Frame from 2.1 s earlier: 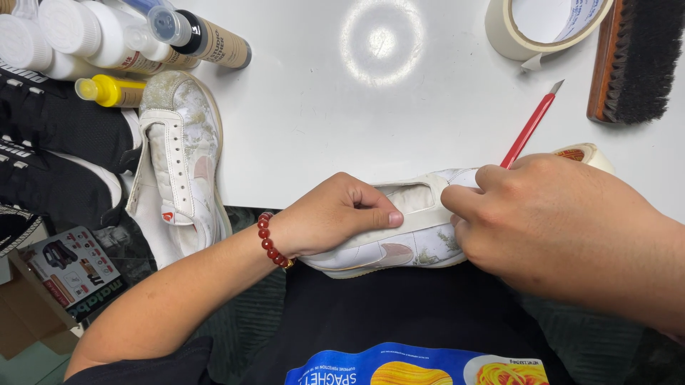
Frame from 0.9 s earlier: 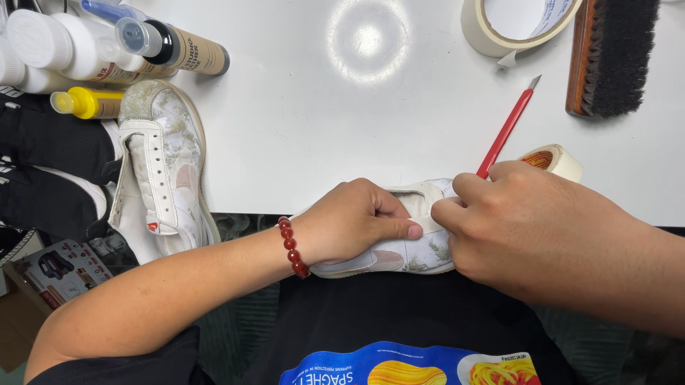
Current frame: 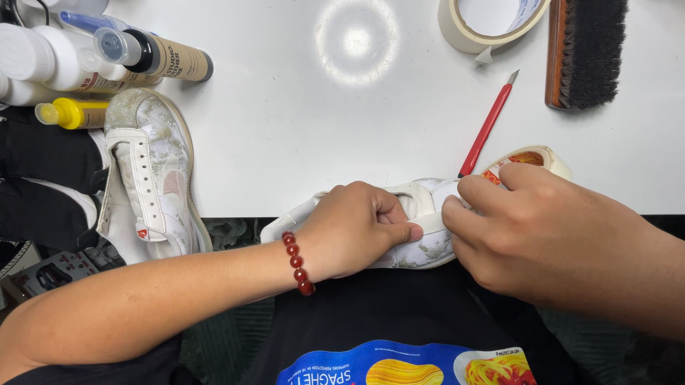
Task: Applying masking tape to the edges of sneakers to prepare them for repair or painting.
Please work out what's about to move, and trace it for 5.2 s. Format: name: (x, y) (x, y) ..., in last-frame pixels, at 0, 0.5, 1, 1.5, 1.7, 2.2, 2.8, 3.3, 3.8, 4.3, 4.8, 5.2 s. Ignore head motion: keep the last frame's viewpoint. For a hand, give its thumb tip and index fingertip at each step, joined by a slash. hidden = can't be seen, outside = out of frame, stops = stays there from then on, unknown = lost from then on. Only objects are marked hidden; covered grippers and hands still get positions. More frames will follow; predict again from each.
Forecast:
white sneaker with pink swoosh: (405, 233) (370, 225) (363, 223) (366, 218) (364, 219) (362, 221) (363, 226) (364, 227) (364, 227) (369, 228) stops
narrow masking tape roll: (529, 169) (416, 123) (387, 133) (380, 126) stops
red utility knife: (488, 124) (488, 124) (488, 124) (488, 124) (456, 154) (482, 191) (427, 282) (354, 244) (367, 243) (375, 247) (363, 244) (361, 241)
left hand: (420, 234)/(396, 245) (371, 209)/(360, 221) (365, 199)/(355, 224) (366, 200)/(359, 220) (365, 201)/(358, 218) (363, 198)/(362, 215) (360, 198)/(362, 214) (362, 202)/(363, 217) (363, 203)/(366, 218) (365, 205)/(367, 216) (364, 204)/(369, 214) (364, 203)/(370, 211)
right hand: (493, 241)/(507, 227) (439, 191)/(428, 175) (418, 172)/(387, 163) (490, 140)/(466, 116) (488, 141)/(475, 127) (491, 201)/(479, 187) (453, 252)/(474, 249) (392, 259)/(394, 269) (404, 260)/(407, 268) (414, 267)/(417, 275) (402, 264)/(404, 273) (398, 264)/(400, 269)

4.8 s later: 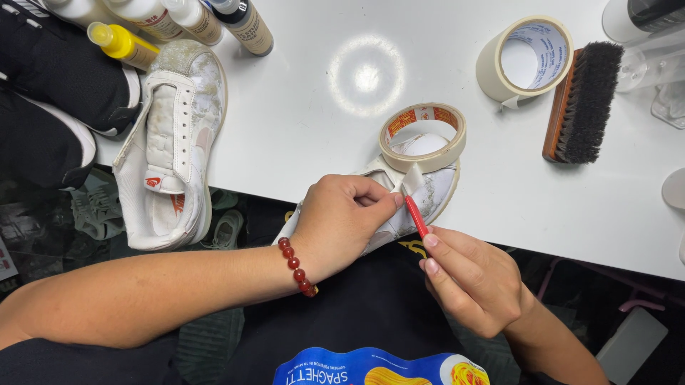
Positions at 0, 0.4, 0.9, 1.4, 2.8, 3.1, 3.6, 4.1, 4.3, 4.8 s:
right hand: (425, 253)/(435, 257) (423, 253)/(430, 254) (431, 262)/(442, 265) (432, 266)/(442, 270) (431, 264)/(436, 265) (432, 270)/(443, 271) (420, 252)/(426, 251) (424, 255)/(433, 256) (424, 253)/(433, 255) (433, 253)/(441, 256)

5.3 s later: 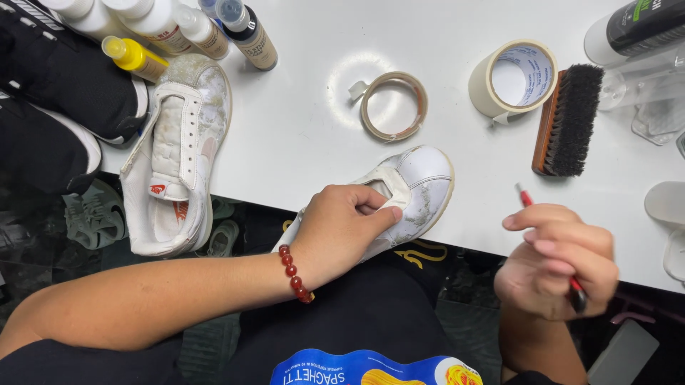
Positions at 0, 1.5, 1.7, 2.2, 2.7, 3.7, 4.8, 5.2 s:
white sneaker with pink swoosh: (398, 219) (400, 234) (401, 234) (404, 232) (429, 184) (465, 72) (474, 84) (475, 85)
red utility knife: (548, 244) (463, 210) (469, 206) (474, 203) hidden hidden hidden hidden
left hand: (398, 212)/(391, 215) (377, 237)/(365, 229) (382, 239)/(376, 228) (385, 249)/(383, 235) (415, 173)/(408, 170) (442, 64)/(429, 40) (447, 91)/(460, 54) (448, 81)/(466, 39)
right hand: (553, 252)/(543, 229) (437, 252)/(418, 160) (446, 244)/(423, 159) (450, 238)/(427, 156) (520, 130)/(450, 106) (511, 63)/(487, 25) (533, 65)/(493, 29) (523, 79)/(486, 36)

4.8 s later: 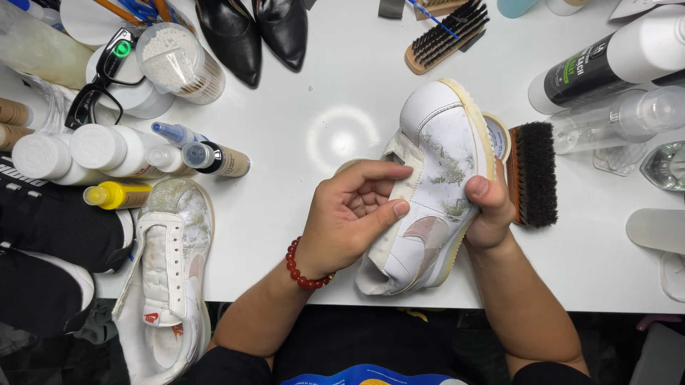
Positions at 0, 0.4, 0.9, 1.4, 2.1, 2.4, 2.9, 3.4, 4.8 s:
white sneaker with pink swoosh: (428, 195) (429, 196) (429, 201) (443, 207) (426, 216) (424, 220) (439, 209) (438, 203) (418, 205)
left hand: (403, 208)/(408, 171) (402, 202)/(409, 165) (397, 208)/(397, 201) (406, 235)/(407, 211) (388, 268)/(390, 218) (388, 259)/(387, 218) (389, 261)/(383, 229) (385, 266)/(380, 229) (360, 248)/(369, 219)
right hand: (475, 183)/(437, 129) (471, 190)/(434, 133) (473, 224)/(451, 148) (489, 224)/(460, 146) (486, 204)/(434, 142) (482, 211)/(434, 141) (502, 211)/(457, 130) (505, 213)/(465, 131) (486, 180)/(434, 132)

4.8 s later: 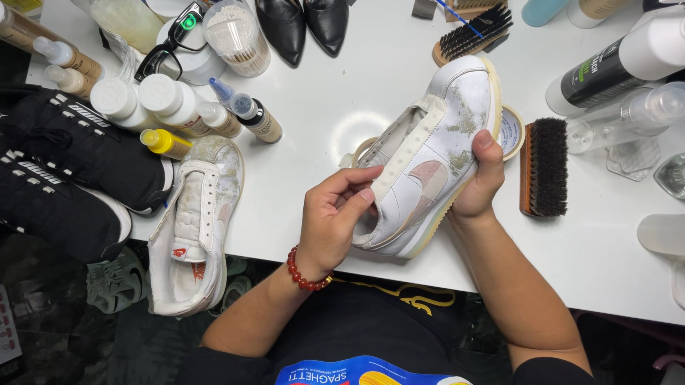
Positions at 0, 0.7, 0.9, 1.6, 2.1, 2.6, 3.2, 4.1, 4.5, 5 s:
white sneaker with pink swoosh: (426, 160) (447, 160) (447, 166) (443, 167) (435, 165) (433, 162) (477, 149) (393, 142) (362, 114) (374, 136)
red utility knife: hidden hidden hidden hidden hidden hidden hidden (480, 152) (440, 218) (436, 225)
left hand: (370, 193)/(381, 171) (404, 205)/(399, 179) (406, 207)/(406, 180) (438, 135)/(425, 155) (420, 144)/(417, 132) (398, 171)/(400, 149) (368, 212)/(382, 185) (367, 238)/(357, 168) (386, 221)/(333, 163) (392, 240)/(344, 174)
right hand: (486, 135)/(446, 104) (508, 177)/(478, 122) (491, 199)/(463, 137) (489, 173)/(455, 125) (490, 134)/(447, 104) (498, 122)/(458, 97) (574, 142)/(513, 94) (496, 115)/(478, 90) (408, 188)/(405, 182) (433, 179)/(404, 193)

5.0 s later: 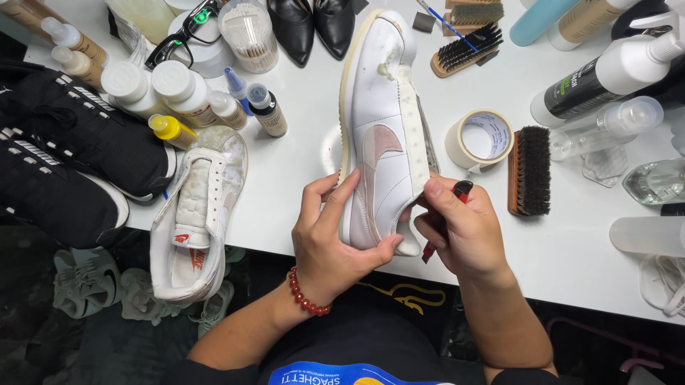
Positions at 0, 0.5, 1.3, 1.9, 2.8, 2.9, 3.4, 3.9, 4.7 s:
white sneaker with pink swoosh: (383, 139) (377, 146) (377, 154) (378, 158) (329, 154) (332, 155) (322, 172) (360, 178) (361, 170)
narrow masking tape roll: (384, 163) (384, 163) (384, 163) (384, 163) (384, 163) (384, 163) (400, 168) (426, 224) (397, 302)
red utility knife: (449, 214) (449, 218) (448, 221) (443, 222) (478, 227) (469, 225) stops
left hand: (395, 238)/(354, 173) (394, 244)/(349, 178) (383, 225)/(343, 162) (374, 223)/(346, 161) (293, 205)/(303, 157) (296, 207)/(304, 159) (296, 217)/(292, 173) (334, 217)/(324, 180) (354, 272)/(353, 266)
right hand: (436, 180)/(408, 194) (421, 195)/(409, 205) (425, 194)/(413, 196) (413, 193)/(407, 201) (410, 205)/(413, 195) (398, 201)/(399, 180) (402, 201)/(401, 189) (427, 253)/(427, 244) (386, 341)/(392, 326)

